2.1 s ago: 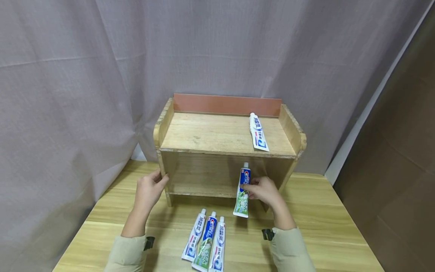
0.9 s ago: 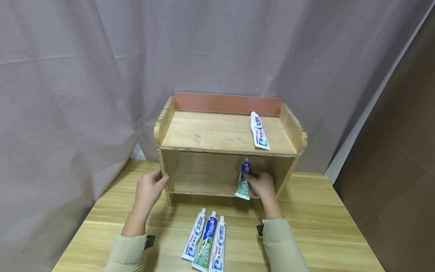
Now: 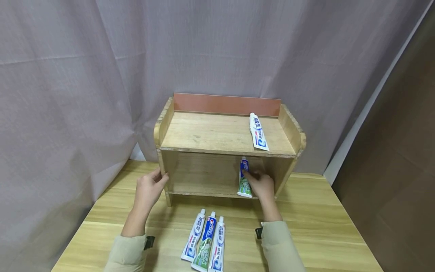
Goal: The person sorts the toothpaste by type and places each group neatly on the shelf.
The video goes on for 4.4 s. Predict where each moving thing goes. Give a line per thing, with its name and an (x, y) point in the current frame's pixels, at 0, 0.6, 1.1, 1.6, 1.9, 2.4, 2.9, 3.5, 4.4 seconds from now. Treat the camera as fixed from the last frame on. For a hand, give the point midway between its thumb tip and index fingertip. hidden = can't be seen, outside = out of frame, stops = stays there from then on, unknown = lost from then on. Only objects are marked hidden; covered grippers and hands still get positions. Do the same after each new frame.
right hand: (255, 172) (254, 181) (257, 185) (257, 187) (258, 186) (258, 187) (258, 195) (256, 198) (239, 212)

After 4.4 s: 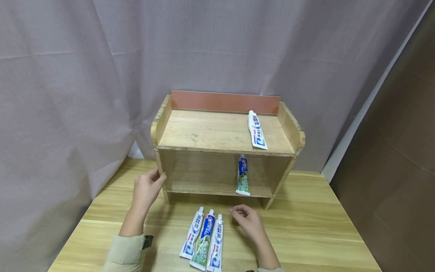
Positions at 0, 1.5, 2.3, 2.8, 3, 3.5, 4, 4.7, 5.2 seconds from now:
right hand: (238, 210) (226, 235) (226, 236) stops

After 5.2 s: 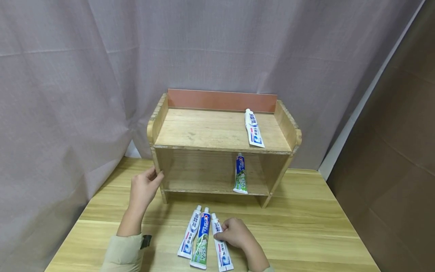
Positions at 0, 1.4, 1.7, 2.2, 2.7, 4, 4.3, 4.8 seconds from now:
white toothpaste tube with blue lettering: (221, 243) (218, 234) (218, 234) (219, 231) (219, 229) (219, 222) stops
right hand: (227, 235) (223, 225) (223, 225) (224, 222) (224, 220) (226, 213) stops

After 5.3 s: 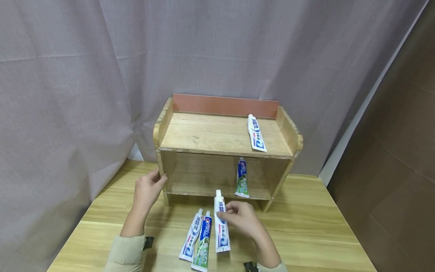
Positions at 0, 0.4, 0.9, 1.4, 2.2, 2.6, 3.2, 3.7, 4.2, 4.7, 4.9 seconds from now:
white toothpaste tube with blue lettering: (222, 222) (224, 219) (224, 217) (224, 217) (224, 216) (224, 212) (224, 205) (224, 200) (224, 199) (223, 196) (224, 193)
right hand: (227, 212) (230, 209) (230, 209) (230, 209) (231, 208) (231, 203) (231, 197) (231, 193) (230, 192) (230, 189) (231, 187)

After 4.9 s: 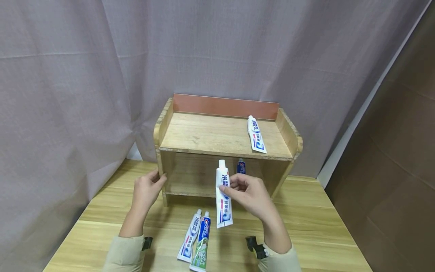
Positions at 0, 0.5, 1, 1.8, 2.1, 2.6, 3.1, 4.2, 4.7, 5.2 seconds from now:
white toothpaste tube with blue lettering: (224, 194) (223, 186) (222, 174) (217, 150) (219, 144) (218, 136) stops
right hand: (230, 188) (230, 180) (228, 167) (225, 143) (225, 136) (225, 127) (226, 125) (228, 123) (230, 122) (232, 125)

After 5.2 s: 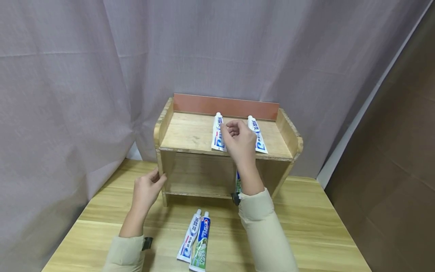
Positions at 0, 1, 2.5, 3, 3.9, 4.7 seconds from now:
right hand: (232, 125) (236, 140) (231, 178) (229, 192) (218, 205) (215, 227)

